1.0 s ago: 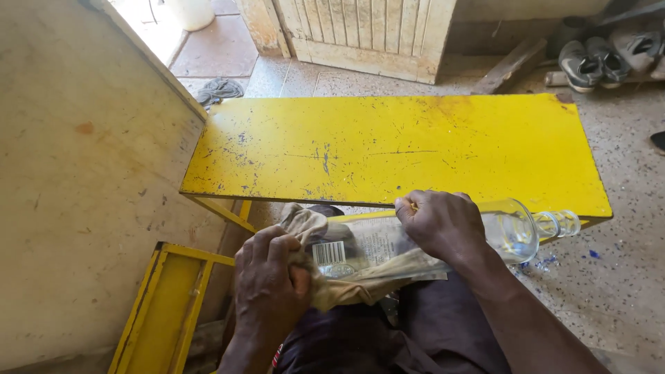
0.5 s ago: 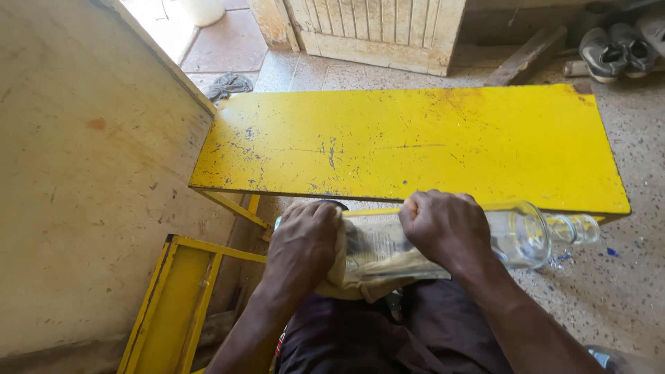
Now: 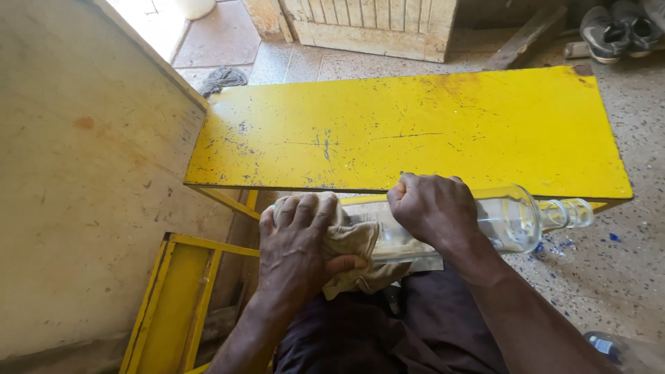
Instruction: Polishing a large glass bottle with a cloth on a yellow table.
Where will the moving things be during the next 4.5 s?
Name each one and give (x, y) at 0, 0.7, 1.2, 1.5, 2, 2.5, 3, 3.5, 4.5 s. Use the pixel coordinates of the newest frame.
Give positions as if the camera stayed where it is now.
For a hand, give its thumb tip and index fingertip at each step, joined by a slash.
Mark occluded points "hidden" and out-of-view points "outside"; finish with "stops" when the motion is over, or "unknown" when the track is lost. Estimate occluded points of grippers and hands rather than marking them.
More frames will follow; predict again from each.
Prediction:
beige cloth: (345, 247) (353, 246) (346, 237) (352, 244) (350, 238) (354, 230) (345, 223) (344, 243) (358, 270)
left hand: (364, 262)/(332, 197) (372, 268)/(353, 194) (366, 215)/(352, 202) (367, 222)/(351, 198) (363, 230)/(345, 200) (354, 198)/(343, 189) (345, 179)/(337, 182) (365, 270)/(341, 221) (382, 298)/(377, 252)
right hand: (403, 185)/(407, 198) (408, 185)/(409, 195) (409, 181)/(412, 191) (405, 180)/(410, 188) (402, 174)/(411, 181) (405, 173)/(413, 181) (408, 175)/(412, 183) stops

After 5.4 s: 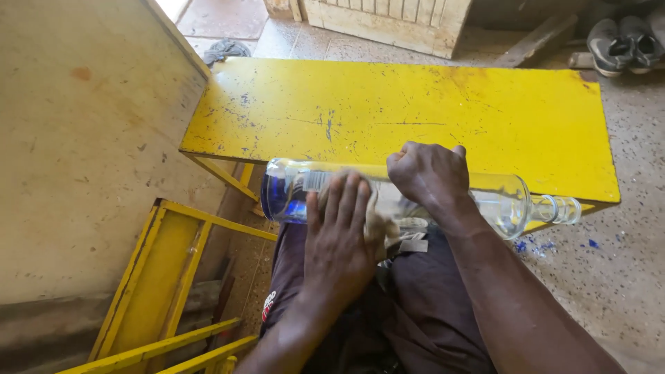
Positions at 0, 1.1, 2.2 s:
beige cloth: (359, 213) (381, 216) (393, 207)
left hand: (375, 225)/(367, 185) (397, 229)/(388, 188) (399, 198)/(390, 159)

